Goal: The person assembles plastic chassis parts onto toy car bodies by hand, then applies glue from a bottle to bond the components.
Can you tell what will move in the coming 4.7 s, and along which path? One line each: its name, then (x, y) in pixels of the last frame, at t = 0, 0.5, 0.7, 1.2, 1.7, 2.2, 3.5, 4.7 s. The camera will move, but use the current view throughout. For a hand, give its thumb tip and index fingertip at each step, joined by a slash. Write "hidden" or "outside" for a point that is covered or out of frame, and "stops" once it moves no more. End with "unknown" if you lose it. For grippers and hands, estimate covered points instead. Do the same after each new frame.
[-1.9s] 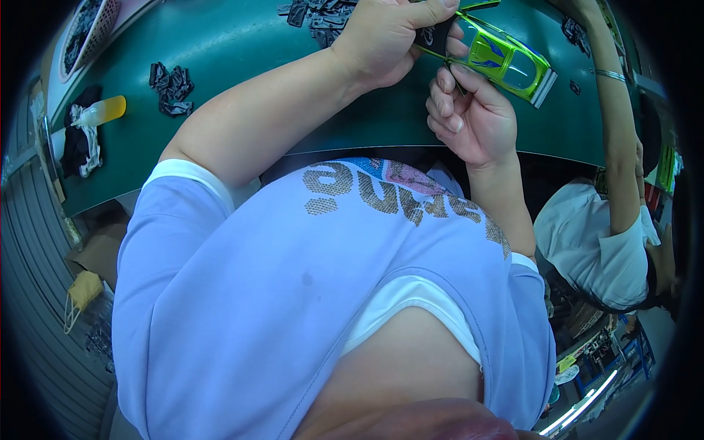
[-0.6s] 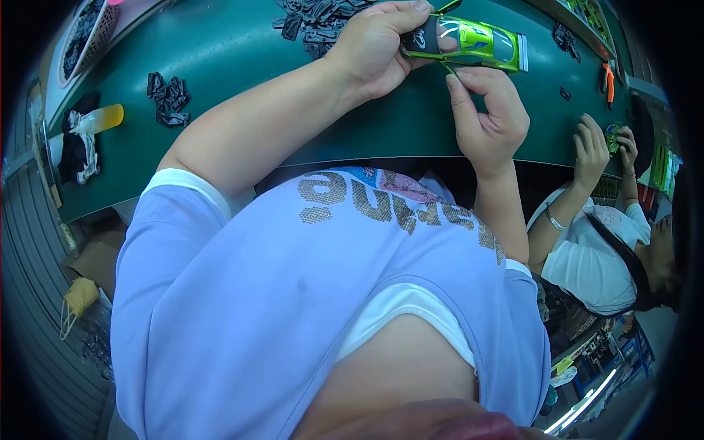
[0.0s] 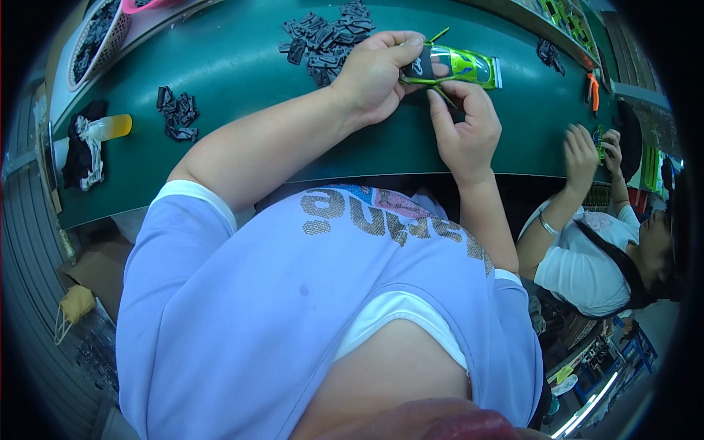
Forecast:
green toy car body: (449, 66) (441, 93) (444, 95) (495, 51) outside hidden hidden hidden
handful of black plastic parts: hidden hidden hidden hidden hidden hidden (101, 28) (86, 29)
left hand: (413, 37)/(424, 38) (442, 67)/(445, 62) (442, 68)/(446, 60) (445, 47)/(433, 13) (473, 114)/(472, 89) (461, 77)/(462, 50) (125, 22)/(112, 11) (110, 16)/(102, 16)
right hand: (435, 94)/(446, 93) (445, 104)/(459, 62) (444, 116)/(459, 78) (530, 77)/(528, 59) outside (498, 54)/(509, 55) (497, 67)/(500, 69) (496, 65)/(501, 67)

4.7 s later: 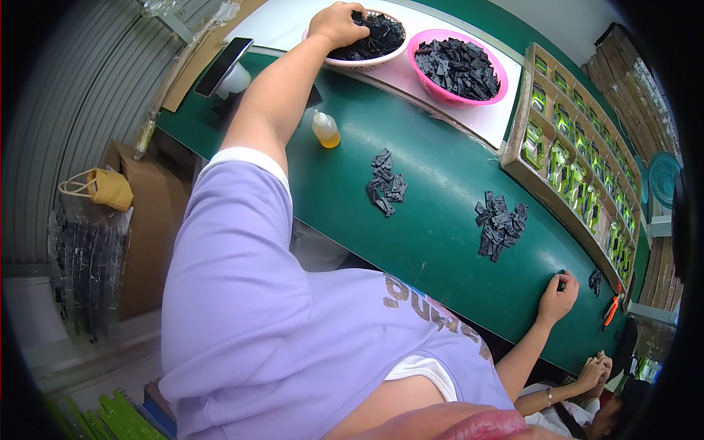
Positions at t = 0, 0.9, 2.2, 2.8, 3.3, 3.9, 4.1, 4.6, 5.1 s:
handful of black plastic parts: (359, 21) (338, 12) (396, 172) (404, 182) stops
handful of black plastic parts: hidden hidden hidden hidden (473, 64) (472, 65) (466, 61) (454, 30) (442, 19)
left hand: (364, 28)/(357, 17) outside (391, 188)/(408, 157) (423, 184)/(434, 141) (471, 86)/(465, 50) (463, 80)/(463, 51) (459, 72)/(462, 48) (451, 40)/(444, 21) (441, 18)/(433, 11)
right hand: (558, 275)/(560, 277) (558, 271)/(560, 273) (552, 266)/(554, 267) (476, 220)/(483, 198) (512, 232)/(522, 220) (516, 231)/(522, 223) stops

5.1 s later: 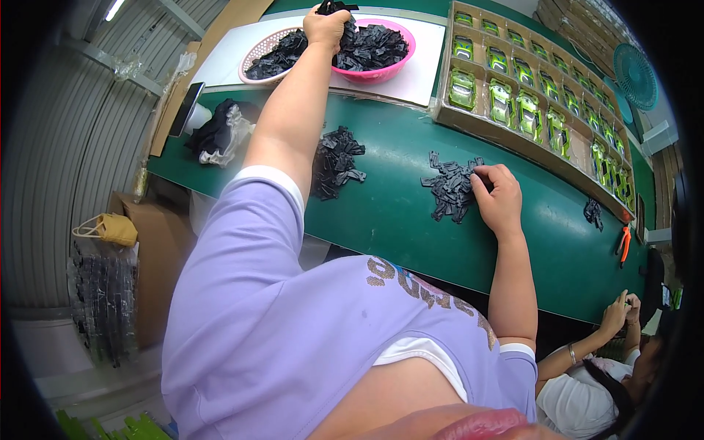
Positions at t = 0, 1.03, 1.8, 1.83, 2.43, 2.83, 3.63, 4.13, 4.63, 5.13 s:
squeeze bottle of yellow glue: (265, 141) (265, 141) (265, 141) (265, 141) (295, 132) (509, 236) (563, 288) (561, 280) (545, 273) (543, 273)
handful of black plastic parts: (339, 15) (464, 154) (450, 191) stops
left hand: (346, 15)/(338, 11) (469, 167)/(471, 151) (439, 149)/(454, 134) (436, 153)/(449, 138) (298, 114)/(278, 106) (484, 235)/(490, 195) (499, 263)/(502, 255) (499, 258)/(504, 254) (495, 258)/(499, 251) (495, 259)/(498, 253)
right hand: (473, 177)/(476, 173) (483, 172)/(481, 160) (502, 165)/(494, 156) (504, 167)/(497, 158) (521, 191)/(519, 180) (483, 247)/(504, 220) (577, 301)/(580, 279) (569, 292)/(568, 261) (535, 263)/(545, 255) (533, 262)/(542, 256)

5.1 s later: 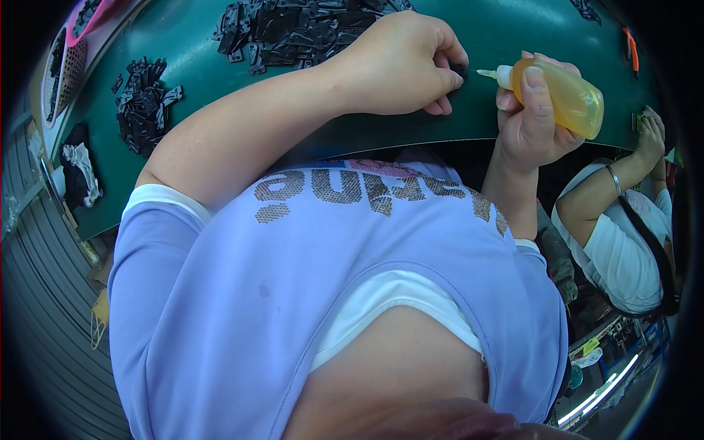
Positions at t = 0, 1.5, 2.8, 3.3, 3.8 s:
squeeze bottle of yellow glue: (553, 96) (548, 110) (547, 119) (564, 116) (578, 114)
right hand: (530, 77)/(543, 66) (527, 100)/(543, 86) (527, 117)/(536, 93) unknown

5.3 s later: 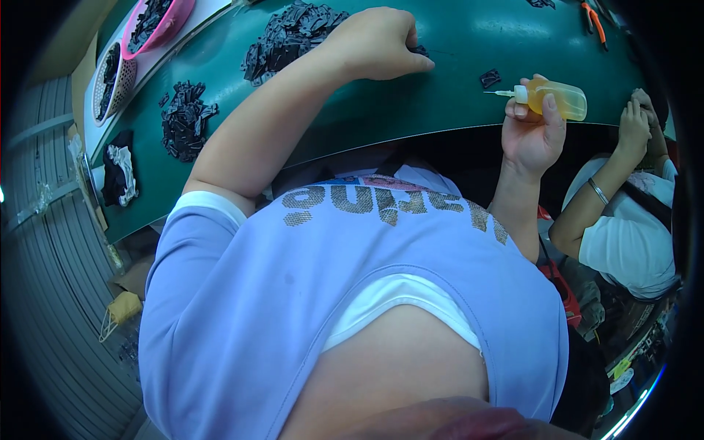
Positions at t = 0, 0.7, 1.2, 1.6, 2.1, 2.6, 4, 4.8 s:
squeeze bottle of yellow glue: (553, 100) (524, 89) (516, 86) (524, 85) (513, 92) (510, 92) (546, 94) (521, 93)
small black plastic part: (419, 53) (442, 78) (442, 79) (442, 80) (441, 79) (441, 80) (463, 75) (463, 75)
small black plastic part: hidden hidden hidden hidden hidden hidden (408, 37) (444, 91)
left hand: (416, 61)/(407, 42) (442, 82)/(444, 74) unknown
right hand: (551, 100)/(542, 80) (506, 85)/(513, 73) (498, 84)/(505, 73) (510, 81)/(515, 74) (496, 93)/(503, 79) (492, 93)/(497, 79) (539, 95)/(536, 75) (503, 87)/(507, 76)

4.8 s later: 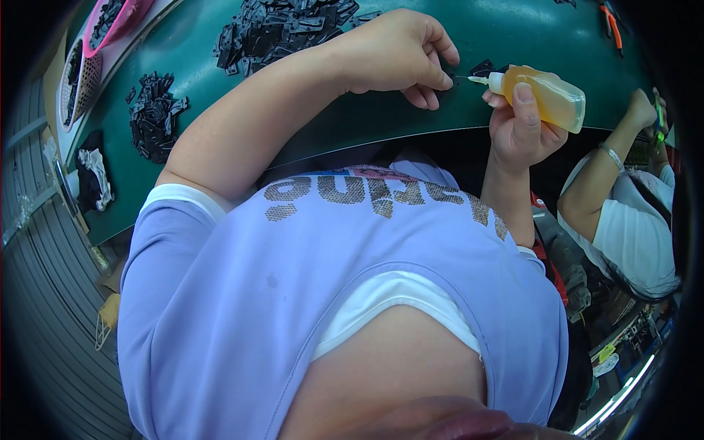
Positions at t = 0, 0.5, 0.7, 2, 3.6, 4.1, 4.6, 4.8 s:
squeeze bottle of yellow glue: (541, 97) (535, 92) (536, 89) (577, 92) (545, 93) (538, 89) (536, 98) (532, 99)
small black plastic part: (450, 80) (450, 81) (450, 79) (462, 64) hidden hidden hidden hidden
left hand: (448, 81)/(448, 69) (447, 83)/(447, 79) (446, 84)/(446, 79) (459, 70)/(464, 53) (452, 85)/(453, 86) unknown
right hand: (521, 87)/(527, 75) (514, 83)/(520, 72) (512, 82)/(518, 70) (576, 94)/(562, 72) (528, 88)/(534, 79) (523, 83)/(528, 75) (521, 97)/(526, 82) (515, 96)/(519, 81)

